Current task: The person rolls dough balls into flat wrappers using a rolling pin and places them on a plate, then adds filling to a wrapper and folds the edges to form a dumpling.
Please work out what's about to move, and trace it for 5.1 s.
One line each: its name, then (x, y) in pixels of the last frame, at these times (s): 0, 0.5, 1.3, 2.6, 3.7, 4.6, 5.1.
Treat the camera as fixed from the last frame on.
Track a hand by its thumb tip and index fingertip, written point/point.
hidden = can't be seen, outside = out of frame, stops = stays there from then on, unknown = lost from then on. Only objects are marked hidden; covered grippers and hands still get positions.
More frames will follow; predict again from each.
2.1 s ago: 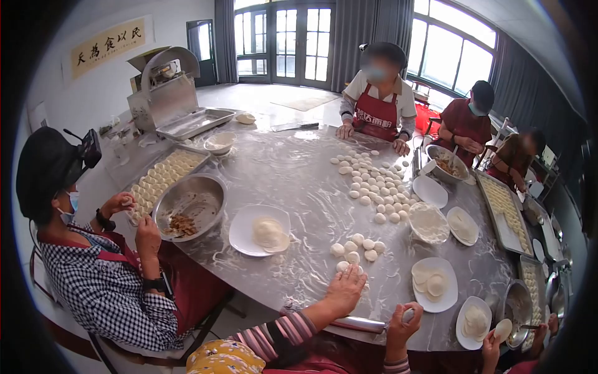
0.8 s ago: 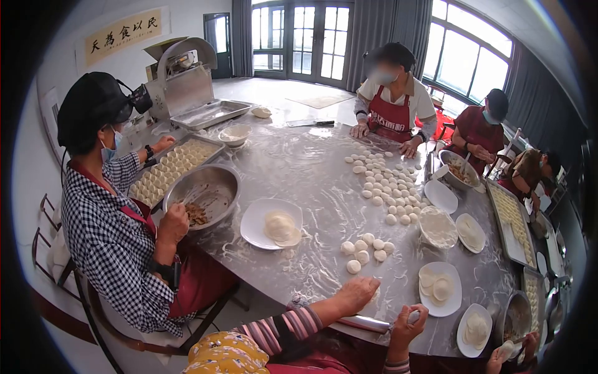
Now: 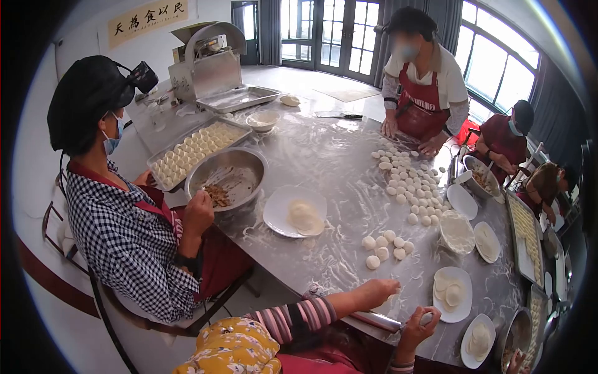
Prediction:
dough piece: (393, 297) (394, 295) (385, 288) hidden (372, 300) (376, 304) (379, 303)
left hand: (394, 294)/(395, 290) (393, 298)/(392, 293) (387, 283)/(386, 278) (330, 248)/(329, 245) (372, 295)/(372, 291) (380, 295)/(378, 293) (380, 296)/(378, 293)
right hand: (422, 307)/(426, 311) (422, 307)/(425, 311) (419, 308)/(425, 309) (420, 310)/(427, 313) (423, 298)/(430, 300) (421, 308)/(428, 310) (424, 297)/(431, 298)

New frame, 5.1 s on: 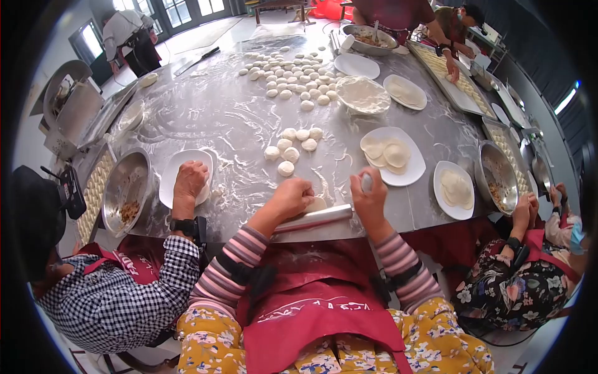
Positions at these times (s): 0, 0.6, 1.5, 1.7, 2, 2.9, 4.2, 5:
dough piece: (315, 205) (318, 205) (322, 193) (320, 206) (321, 193) (317, 208) hidden (316, 205)
right hand: (354, 177)/(362, 174) (361, 190)/(367, 187) (349, 168)/(355, 168) (360, 197)/(366, 196) (349, 167)/(355, 166) (362, 195)/(368, 194) (355, 172)/(361, 172) (356, 181)/(363, 179)

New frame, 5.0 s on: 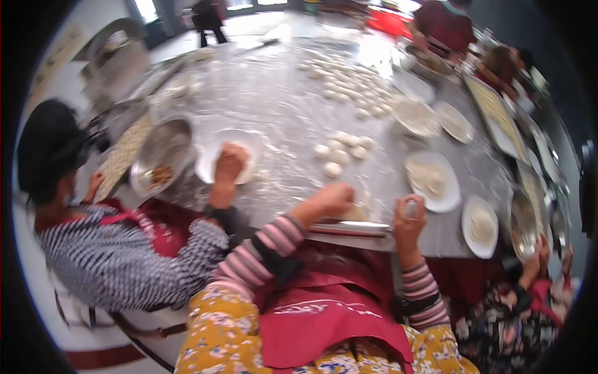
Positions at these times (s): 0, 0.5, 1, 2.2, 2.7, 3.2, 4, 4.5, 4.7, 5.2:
metal rolling pin: (349, 229) (351, 224) (355, 238) (345, 238) (352, 232) (350, 233) (351, 220) (347, 224) (348, 220) (348, 217)
dough piece: (352, 214) (352, 210) (355, 209) (452, 200) stops
dough piece: (333, 170) (333, 170) (333, 170) (332, 172) (347, 211) (348, 216) hidden hidden hidden hidden
left hand: (351, 207)/(348, 205) (350, 201)/(350, 200) (361, 208)/(358, 205) (333, 170)/(322, 168) (350, 204)/(351, 199) (345, 211)/(343, 208) (350, 208)/(346, 205) (346, 213)/(345, 210) (349, 210)/(348, 206) (352, 205)/(348, 202)
right hand: (401, 199)/(408, 198) (400, 192)/(408, 192) (398, 222)/(409, 221) (394, 217)/(406, 218) (397, 204)/(406, 205) (396, 204)/(407, 203) (390, 182)/(401, 179) (392, 191)/(403, 191) (391, 186)/(402, 185) (389, 180)/(399, 179)

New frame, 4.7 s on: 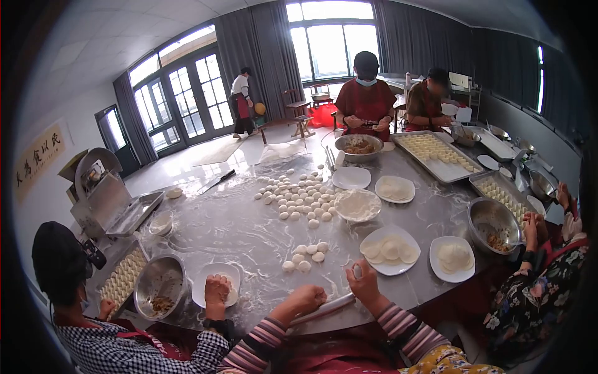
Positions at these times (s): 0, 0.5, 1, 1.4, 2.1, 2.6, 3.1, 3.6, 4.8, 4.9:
metal rolling pin: (322, 309) (322, 306) (324, 307) (325, 323) (326, 312) (326, 320) (326, 322) (326, 318) (337, 319) (337, 318)
dough piece: hidden hidden (329, 298) (328, 310) (330, 303) (327, 306) (324, 308) (324, 304) (402, 239) (402, 239)
left hand: (324, 301)/(322, 299) (324, 296)/(321, 295) (326, 300)/(323, 299) (320, 306)/(319, 304) (325, 302)/(323, 301) (322, 302)/(322, 301) (321, 300)/(321, 299) (322, 289)/(319, 291) (366, 238)/(365, 236) (352, 240)/(346, 230)
right hand: (347, 270)/(355, 265) (345, 266)/(352, 263) (347, 269)/(354, 265) (357, 289)/(365, 285) (351, 276)/(360, 272) (358, 289)/(366, 284) stops

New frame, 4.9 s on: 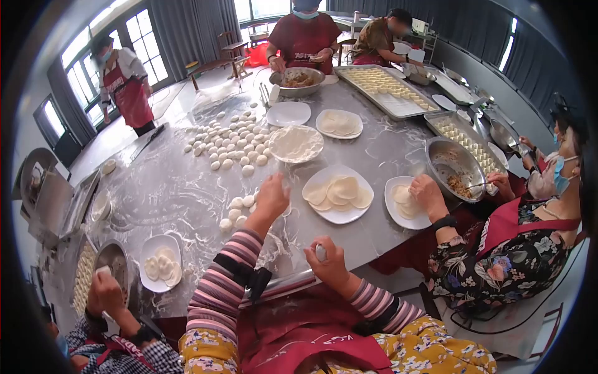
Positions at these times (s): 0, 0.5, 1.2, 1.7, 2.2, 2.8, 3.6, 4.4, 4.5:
metal rolling pin: (285, 285) (281, 282) (265, 265) (268, 265) (272, 270) (271, 266) (279, 279) (279, 272) (278, 265)
dough piece: (260, 201) (262, 221) (265, 251) hidden hidden hidden (271, 267) stops
left hand: (291, 187)/(284, 176) (275, 235)/(278, 228) (266, 254)/(263, 251) (264, 256)/(261, 255) (266, 260)/(264, 258) (264, 259)/(263, 257) (266, 265)/(264, 261) (268, 263)/(267, 260) (269, 259)/(267, 257)
right hand: (306, 249)/(315, 243) (304, 244)/(312, 238) (279, 211)/(286, 207) (285, 215)/(291, 210) (291, 221)/(296, 217) (288, 217)/(293, 213) (307, 237)/(313, 235) (302, 227)/(307, 225) (295, 220)/(300, 217)

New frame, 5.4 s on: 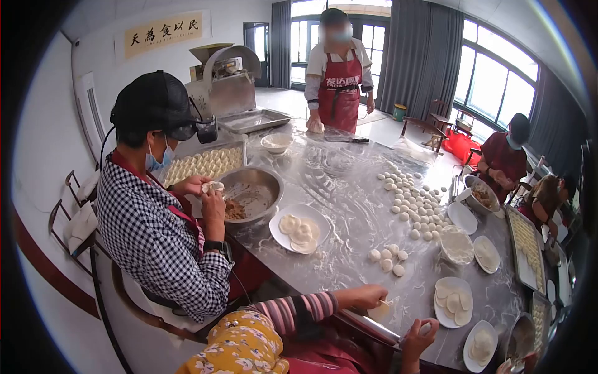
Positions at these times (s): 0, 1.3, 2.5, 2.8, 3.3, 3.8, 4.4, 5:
dough piece: (379, 311) (379, 311) (371, 294) (439, 291) (443, 299) stops
dough piece: (398, 270) (398, 270) (398, 270) (398, 270) (398, 269) (393, 285) (385, 304) (383, 310)
left hand: (379, 305)/(379, 303) (380, 303)/(380, 303) (382, 287)/(381, 289) (443, 273)/(441, 277) (400, 263)/(402, 262) (395, 286)/(398, 284) (379, 298)/(380, 298) (379, 302)/(377, 304)
right hand: (419, 319)/(424, 321) (424, 314)/(426, 317) (418, 319)/(426, 321) (416, 319)/(424, 320) (416, 317)/(424, 319) (418, 317)/(423, 320) (425, 306)/(429, 307) (416, 320)/(421, 310)

